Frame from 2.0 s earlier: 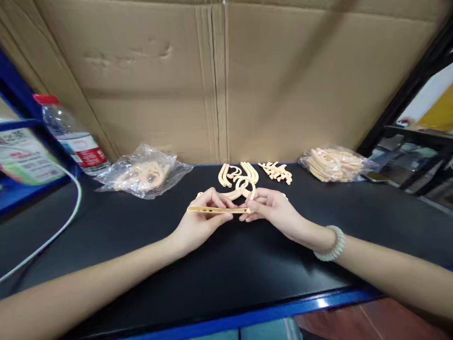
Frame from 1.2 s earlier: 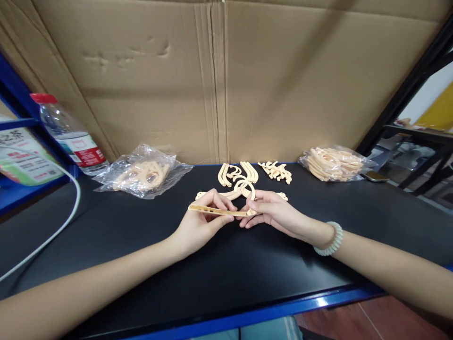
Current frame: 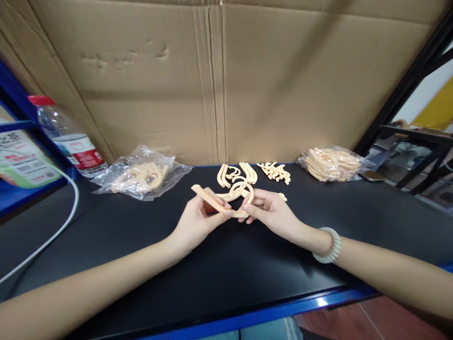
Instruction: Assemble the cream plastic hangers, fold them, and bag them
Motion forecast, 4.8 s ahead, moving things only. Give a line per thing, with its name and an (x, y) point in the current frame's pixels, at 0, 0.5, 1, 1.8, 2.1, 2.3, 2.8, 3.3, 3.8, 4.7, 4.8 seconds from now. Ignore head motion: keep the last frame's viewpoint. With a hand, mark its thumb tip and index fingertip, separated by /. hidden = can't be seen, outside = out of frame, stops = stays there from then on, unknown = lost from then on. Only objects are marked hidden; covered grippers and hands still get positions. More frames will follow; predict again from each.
cream plastic hanger arm: (217, 206) (217, 200) (215, 199) (212, 196) (211, 196) (211, 197) (212, 200) (211, 202) (209, 201) (196, 185) (197, 184)
cream plastic hanger hook: (248, 189) (240, 189) (238, 187) (234, 186) (234, 187) (234, 190) (233, 196) (229, 204) (230, 200) (217, 174) (220, 172)
cream plastic hanger arm: (253, 172) (253, 172) (251, 169) (268, 166) (252, 164) (258, 171) (250, 188) (252, 192) (250, 193) (255, 192) (256, 195)
left hand: (235, 212)/(225, 208) (242, 216)/(235, 208) (241, 211)/(232, 210) (238, 211)/(229, 207) (238, 213)/(230, 207) (238, 215)/(229, 208) (239, 217)/(231, 212) (239, 218)/(232, 212) (239, 218)/(228, 213) (225, 197)/(216, 195) (222, 193)/(214, 192)
right hand: (241, 206)/(244, 210) (238, 204)/(241, 204) (266, 179)/(251, 180) (281, 157)/(276, 155) (265, 178)/(260, 176) (254, 193)/(254, 184) (242, 213)/(238, 207) (241, 218)/(239, 212) (239, 218)/(240, 215) (262, 193)/(262, 188) (267, 196)/(268, 191)

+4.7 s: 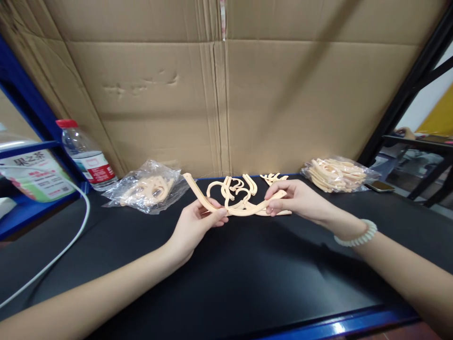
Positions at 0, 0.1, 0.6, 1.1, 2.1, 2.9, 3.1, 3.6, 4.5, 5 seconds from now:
cream plastic hanger arm: (202, 198) (203, 198) (218, 215) (221, 216) stops
cream plastic hanger hook: (222, 188) (225, 185) (244, 193) (245, 190) stops
cream plastic hanger arm: (259, 206) (261, 209) (273, 215) (272, 214) (272, 208) stops
left hand: (230, 211)/(221, 208) (226, 206)/(219, 205) (214, 216)/(211, 215) (215, 217)/(216, 222) (216, 215)/(216, 220) (214, 215)/(217, 219) (214, 215)/(217, 220) (214, 215)/(218, 217) (213, 214)/(219, 217) (212, 214)/(220, 212)
right hand: (266, 207)/(267, 201) (271, 210)/(272, 204) (279, 215)/(283, 213) (276, 213)/(281, 213) (282, 207)/(273, 206) (283, 207)/(273, 206) (283, 207)/(273, 206) (282, 208)/(273, 206) (284, 206)/(272, 205) (282, 203)/(271, 196)

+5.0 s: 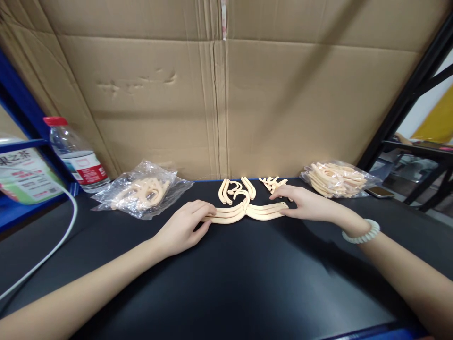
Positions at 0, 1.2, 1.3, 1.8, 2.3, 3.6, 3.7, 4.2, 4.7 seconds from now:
cream plastic hanger arm: (220, 191) hidden hidden (216, 187) (216, 224) (211, 222) (211, 222) (215, 226) (216, 228)
cream plastic hanger hook: (235, 190) hidden hidden (234, 177) (254, 196) (260, 196) (259, 195) (250, 203) (250, 208)
left hand: (208, 221)/(216, 218) (222, 191)/(219, 185) (223, 190)/(220, 186) (220, 188)/(217, 182) (229, 221)/(217, 218) (229, 226)/(217, 226) (229, 226)/(217, 226) (231, 230)/(221, 229) (233, 232)/(222, 233)
right hand: (282, 210)/(270, 202) (226, 192)/(230, 191) (223, 192)/(227, 189) (241, 170)/(238, 174) (255, 195)/(249, 196) (246, 217)/(247, 214) (246, 216)/(245, 216) (242, 221)/(244, 224) (240, 224)/(246, 228)

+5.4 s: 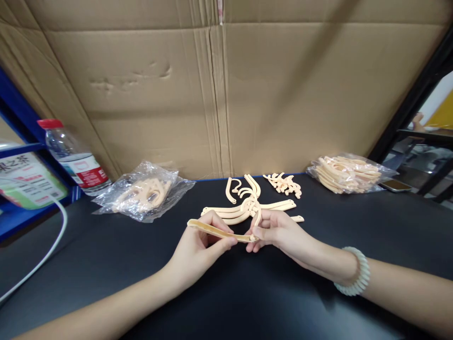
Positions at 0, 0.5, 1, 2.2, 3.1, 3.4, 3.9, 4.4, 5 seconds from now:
cream plastic hanger arm: (219, 233) (219, 232) (216, 226) (207, 223) (203, 223) (205, 225) (205, 228) (207, 227) (206, 223)
cream plastic hanger hook: (257, 212) (257, 210) (257, 208) (243, 204) (236, 208) (230, 214) (227, 227) (228, 227) (232, 209)
cream plastic hanger arm: (256, 184) (256, 184) (256, 184) (260, 186) (252, 185) (263, 197) (252, 209) (249, 214) (247, 207)
left hand: (237, 238)/(226, 238) (239, 238)/(226, 239) (237, 227)/(224, 231) (242, 235)/(236, 227) (241, 241)/(234, 233) (243, 242)/(234, 237) (245, 249)/(238, 244) (245, 249)/(236, 246) (244, 240)/(235, 238)
right hand: (246, 230)/(256, 234) (245, 231)/(255, 232) (244, 229)/(252, 229) (270, 196)/(260, 201) (261, 204)/(259, 199) (248, 224)/(246, 217) (243, 238)/(239, 234) (241, 245)/(242, 242) (237, 241)/(241, 236)

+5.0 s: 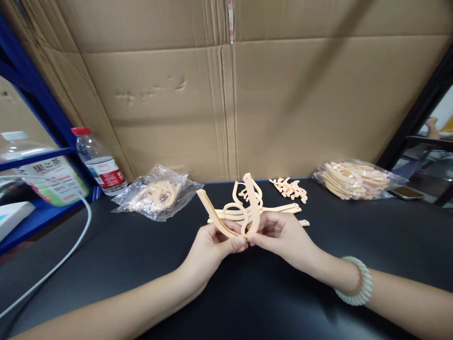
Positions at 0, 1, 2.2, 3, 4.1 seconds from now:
cream plastic hanger arm: (217, 221) (231, 229) (230, 226) stops
cream plastic hanger hook: (241, 210) (256, 204) (256, 201) stops
cream plastic hanger arm: (254, 208) (283, 229) (283, 224) (278, 222) (277, 221)
left hand: (251, 238)/(243, 236) (224, 226)/(222, 227) (220, 226)/(228, 225) (219, 223)/(232, 214) (220, 223)/(230, 217)
right hand: (245, 239)/(249, 235) (297, 227)/(301, 223) (303, 218)/(304, 219) (280, 221)/(270, 206) (282, 220)/(270, 212)

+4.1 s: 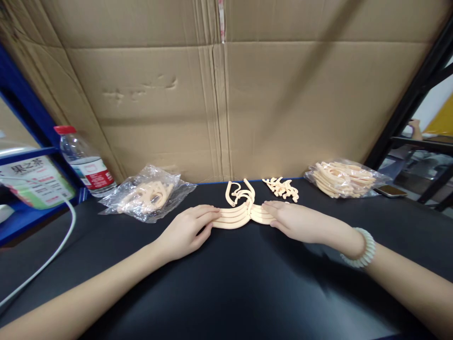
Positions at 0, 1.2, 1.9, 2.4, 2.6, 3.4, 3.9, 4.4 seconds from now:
cream plastic hanger arm: (227, 194) (227, 194) (227, 194) (227, 194) (227, 194) (224, 198) (211, 179) (214, 219)
cream plastic hanger hook: (237, 187) (237, 187) (237, 187) (237, 187) (237, 187) (236, 176) (235, 170) (267, 199)
left hand: (211, 224)/(222, 217) (212, 224)/(223, 219) (211, 224)/(222, 218) (211, 225)/(222, 220) (211, 225)/(221, 221) (230, 189)/(225, 185) (216, 177)/(214, 176) (217, 204)/(217, 213)
right hand: (273, 220)/(262, 212) (273, 220)/(261, 216) (273, 220)/(260, 215) (274, 219)/(262, 216) (271, 220)/(262, 215) (230, 181)/(233, 180) (234, 165)/(234, 168) (267, 195)/(268, 205)

